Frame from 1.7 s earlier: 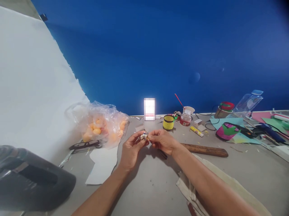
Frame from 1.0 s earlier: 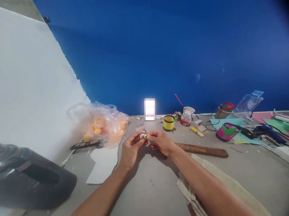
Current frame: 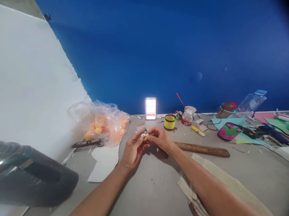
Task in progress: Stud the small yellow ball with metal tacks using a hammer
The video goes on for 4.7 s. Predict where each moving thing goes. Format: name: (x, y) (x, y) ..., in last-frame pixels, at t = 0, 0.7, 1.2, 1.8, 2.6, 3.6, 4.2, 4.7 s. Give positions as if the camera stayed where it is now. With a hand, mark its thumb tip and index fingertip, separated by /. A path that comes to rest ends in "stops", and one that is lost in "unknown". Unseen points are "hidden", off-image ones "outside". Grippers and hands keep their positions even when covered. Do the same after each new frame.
small yellow ball studded with tacks: (145, 136) (145, 138) (145, 140) (147, 140) (146, 142) (146, 142) (146, 140) (148, 141)
claw hammer with wooden handle: (193, 148) (193, 148) (193, 148) (193, 148) (182, 140) (184, 141) (181, 137) (184, 141)
left hand: (145, 137)/(145, 130) (148, 138)/(147, 132) (150, 142)/(148, 134) (151, 142)/(147, 136) (151, 144)/(149, 139) (153, 146)/(149, 137) (150, 142)/(147, 136) (151, 143)/(151, 137)
right hand: (146, 138)/(148, 135) (148, 140)/(149, 138) (151, 138)/(151, 139) (171, 153)/(170, 143) (157, 136)/(158, 138) (156, 133)/(161, 137) (156, 131)/(159, 134) (157, 133)/(161, 137)

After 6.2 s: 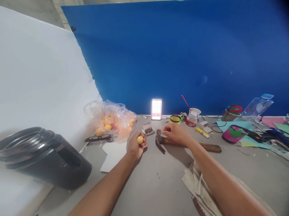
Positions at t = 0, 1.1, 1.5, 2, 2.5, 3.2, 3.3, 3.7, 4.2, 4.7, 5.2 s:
small yellow ball studded with tacks: (140, 140) (140, 138) (147, 137) (153, 138) (154, 136) (156, 137) stops
left hand: (142, 131)/(142, 137) (134, 126)/(142, 134) (145, 130)/(150, 131) (159, 141)/(155, 133) (156, 137)/(153, 133) (156, 137)/(157, 132) (157, 138)/(157, 131) (158, 139)/(158, 131) stops
right hand: (163, 132)/(163, 134) (149, 126)/(149, 128) (154, 132)/(158, 136) (165, 132)/(165, 133) (164, 133)/(164, 135) (163, 137)/(163, 137) (162, 137)/(162, 138) (162, 137)/(162, 138) (163, 136)/(164, 138) (161, 138)/(162, 139) (160, 138)/(161, 139)

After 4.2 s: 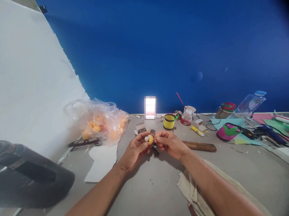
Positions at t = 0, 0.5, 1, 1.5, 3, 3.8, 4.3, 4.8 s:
right hand: (157, 139)/(158, 140) (154, 141)/(156, 141) (153, 141)/(155, 142) (153, 141)/(154, 141) (150, 138)/(153, 141) (150, 139)/(152, 142) (151, 138)/(154, 144) (154, 141)/(156, 146)

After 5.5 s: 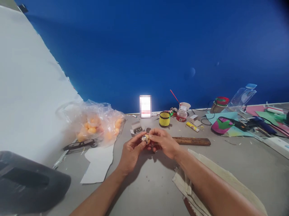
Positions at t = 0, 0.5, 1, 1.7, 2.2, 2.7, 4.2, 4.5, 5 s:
small yellow ball studded with tacks: (146, 139) (148, 141) (143, 139) (136, 138) (138, 139) stops
claw hammer with wooden handle: (179, 140) (179, 140) (179, 142) (178, 136) (173, 138) (175, 137) (174, 137) (176, 139) (177, 138)
left hand: (147, 141)/(147, 133) (149, 142)/(151, 134) (144, 139)/(146, 132) (141, 141)/(139, 133) (143, 142)/(141, 135) (143, 143)/(142, 135) (145, 144)/(144, 133) (146, 144)/(143, 132) (145, 145)/(144, 136)
right hand: (147, 135)/(150, 138) (149, 131)/(152, 138) (154, 137)/(154, 136) (156, 132)/(160, 131) (152, 136)/(155, 135) stops

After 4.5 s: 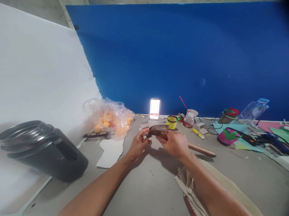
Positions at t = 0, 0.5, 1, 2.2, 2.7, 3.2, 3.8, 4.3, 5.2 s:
claw hammer with wooden handle: (182, 141) (183, 140) (182, 139) (181, 143) (183, 141) (185, 138) (187, 141) (182, 140) (183, 142)
left hand: (154, 141)/(152, 131) (152, 143)/(152, 135) (154, 145)/(152, 138) (153, 144)/(149, 136) (153, 147)/(150, 138) (147, 141)/(148, 136) (150, 144)/(150, 133) (153, 143)/(152, 135) (151, 144)/(150, 126)
right hand: (160, 136)/(163, 135) (160, 136)/(164, 136) (161, 134)/(164, 133) (159, 137)/(163, 138) (160, 137)/(163, 137) (166, 130)/(170, 133) (165, 132)/(170, 134) (162, 134)/(166, 134) (160, 137)/(164, 136)

